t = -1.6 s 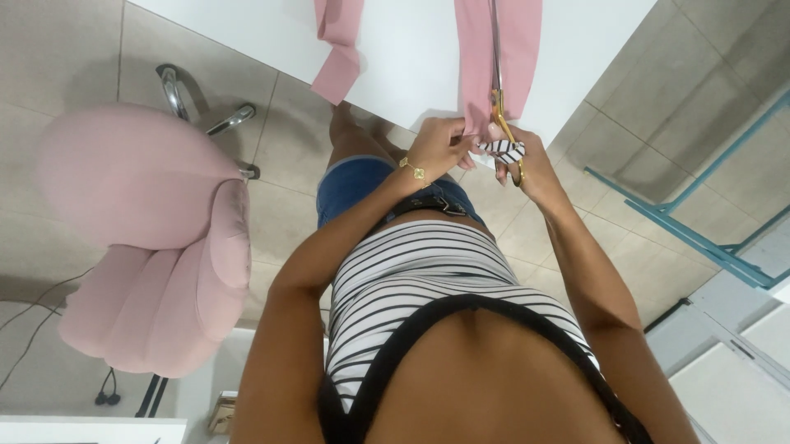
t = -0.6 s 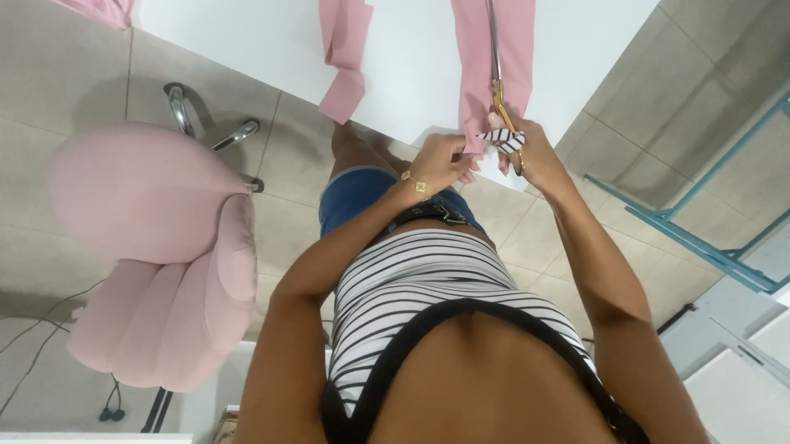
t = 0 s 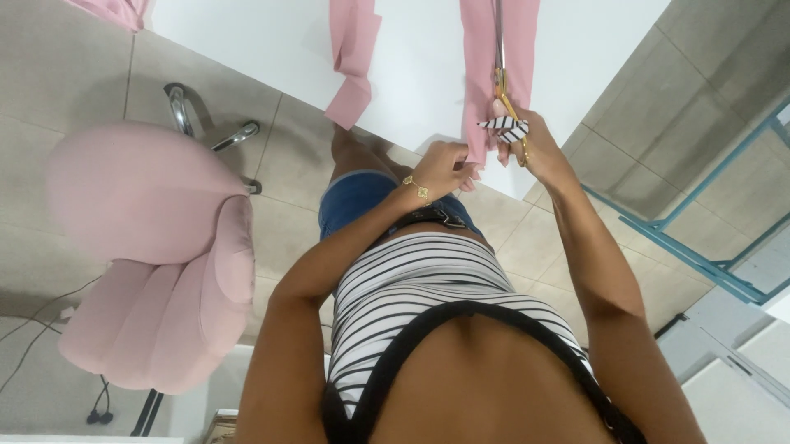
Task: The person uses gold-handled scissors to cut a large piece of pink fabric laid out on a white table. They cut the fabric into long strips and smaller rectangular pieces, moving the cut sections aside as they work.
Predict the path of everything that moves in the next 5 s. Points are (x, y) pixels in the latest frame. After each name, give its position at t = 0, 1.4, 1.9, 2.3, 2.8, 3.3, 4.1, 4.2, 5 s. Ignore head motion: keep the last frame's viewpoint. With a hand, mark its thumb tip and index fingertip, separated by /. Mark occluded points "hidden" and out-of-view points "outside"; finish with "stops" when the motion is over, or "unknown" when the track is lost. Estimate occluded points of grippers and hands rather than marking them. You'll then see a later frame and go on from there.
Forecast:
gold-handled scissors: (500, 76) (501, 39) (497, 26) (499, 25) (506, 13) outside outside outside outside
wide pink fabric strip: (499, 55) (495, 39) (494, 24) (498, 15) outside outside stops
left hand: (476, 167)/(476, 172) (476, 171)/(472, 177) (479, 191)/(464, 188) (472, 188)/(461, 188) (486, 137)/(512, 109) (477, 160)/(498, 134) (469, 169)/(509, 131) (468, 171)/(505, 134) (484, 186)/(513, 137)
right hand: (495, 110)/(495, 135) (489, 75)/(491, 100) (486, 57)/(488, 94) (477, 63)/(485, 93) (499, 79)/(496, 80) (495, 57)/(490, 40) (487, 58)/(489, 41) (484, 23)/(491, 34) (482, 5)/(487, 15)

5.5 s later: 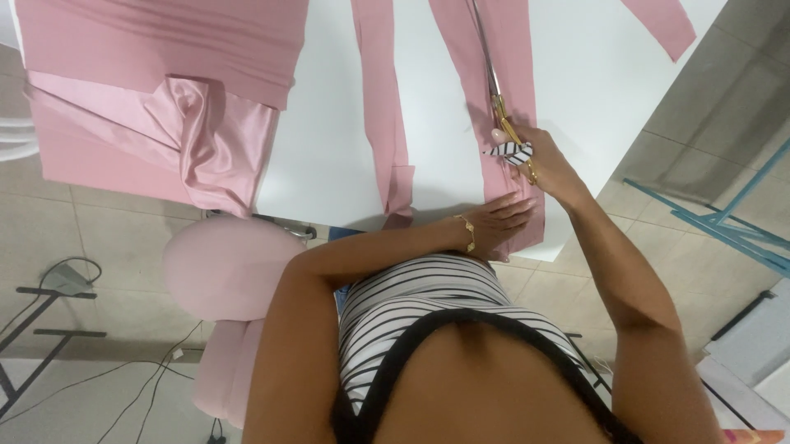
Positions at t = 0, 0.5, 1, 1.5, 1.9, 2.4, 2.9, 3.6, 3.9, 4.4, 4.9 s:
gold-handled scissors: (497, 101) (496, 90) (497, 78) (499, 66) (495, 59) (493, 50) (489, 42) (485, 24) (484, 20) (482, 12) (488, 3)
left hand: (509, 266)/(527, 223) (512, 270)/(528, 230) (514, 273)/(530, 236) (517, 274)/(535, 238) (514, 273)/(534, 237) (521, 265)/(542, 236) (508, 186)/(534, 174) (508, 188)/(534, 177) (516, 199)/(545, 179) (515, 202)/(544, 187) (507, 212)/(547, 186)
right hand: (490, 151)/(495, 152) (491, 131)/(489, 135) (486, 127)/(485, 120) (494, 116)/(495, 114) (487, 109)/(492, 112) (483, 97)/(492, 107) (487, 103)/(490, 100) (482, 60)/(477, 72) (495, 33)/(478, 71) (495, 20)/(478, 65) (484, 36)/(469, 44)

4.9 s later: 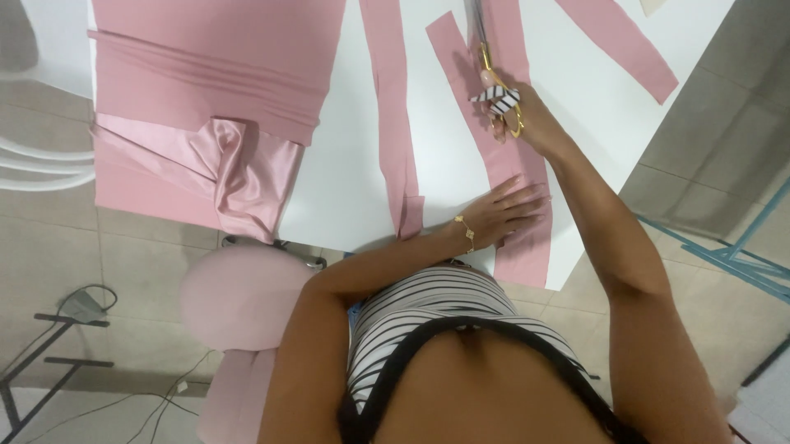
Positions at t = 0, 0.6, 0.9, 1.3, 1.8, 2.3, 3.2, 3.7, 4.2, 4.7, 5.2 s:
gold-handled scissors: (485, 57) (585, 246) (562, 260) (568, 266) (608, 298) (593, 326) (576, 289) (579, 281) (581, 285) stops
wide pink fabric strip: (516, 143) (559, 139) (564, 147) (542, 156) (549, 199) (543, 206) (544, 215) (548, 223) stops
narrow pink fabric strip: (469, 105) (475, 132) (486, 92) (500, 254) stops
left hand: (510, 240)/(547, 215) (445, 85)/(447, 35) outside (486, 50)/(494, 3) (510, 237)/(494, 206) (552, 271)/(541, 250) (565, 277)/(558, 268) (568, 271)/(561, 268) (572, 275)/(568, 275) stops
right hand: (482, 84)/(470, 89) (549, 255)/(549, 257) (530, 269)/(537, 261) (545, 276)/(550, 271) (582, 323)/(600, 300) (595, 354)/(585, 345) (574, 318)/(570, 309) (577, 305)/(579, 303) (580, 309)/(579, 309) (584, 311)/(582, 311) (585, 313)/(586, 315)

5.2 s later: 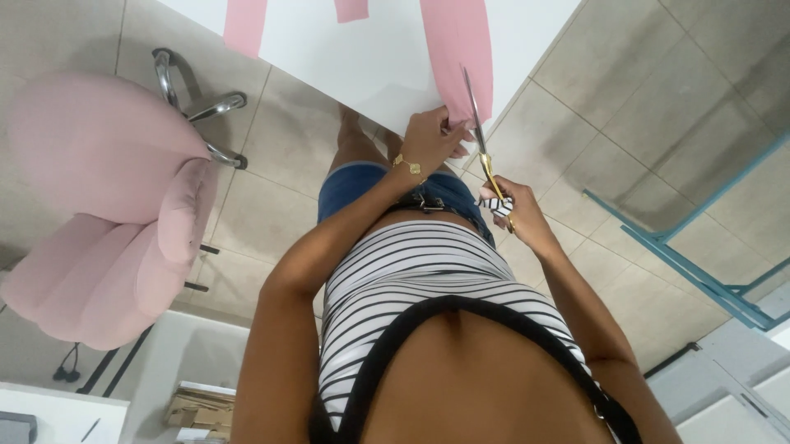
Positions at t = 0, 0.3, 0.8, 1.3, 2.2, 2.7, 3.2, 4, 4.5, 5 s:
gold-handled scissors: (485, 160) (484, 151) (483, 142) (483, 132) (476, 111) (475, 105) (475, 96) (471, 88) (472, 84) (470, 74)
wide pink fabric strip: (458, 49) (457, 51) (458, 46) (457, 41) (459, 41) (461, 44) (462, 42) (461, 38) (458, 34) (462, 31)
left hand: (470, 125)/(465, 131) (467, 126)/(464, 133) (471, 127)/(466, 131) (470, 125)/(464, 129) (463, 134)/(461, 142) (458, 133)/(460, 139) (463, 139)/(460, 145) (463, 143)/(463, 147) (461, 144)/(458, 148) (467, 144)/(456, 149)
right hand: (479, 192)/(482, 199) (477, 181)/(482, 189) (479, 174)/(487, 185) (478, 168)/(485, 180) (466, 147)/(477, 166) (466, 141)/(480, 163) (465, 129)/(477, 154) (456, 125)/(470, 140) (483, 157)/(477, 142) (462, 116)/(477, 138)

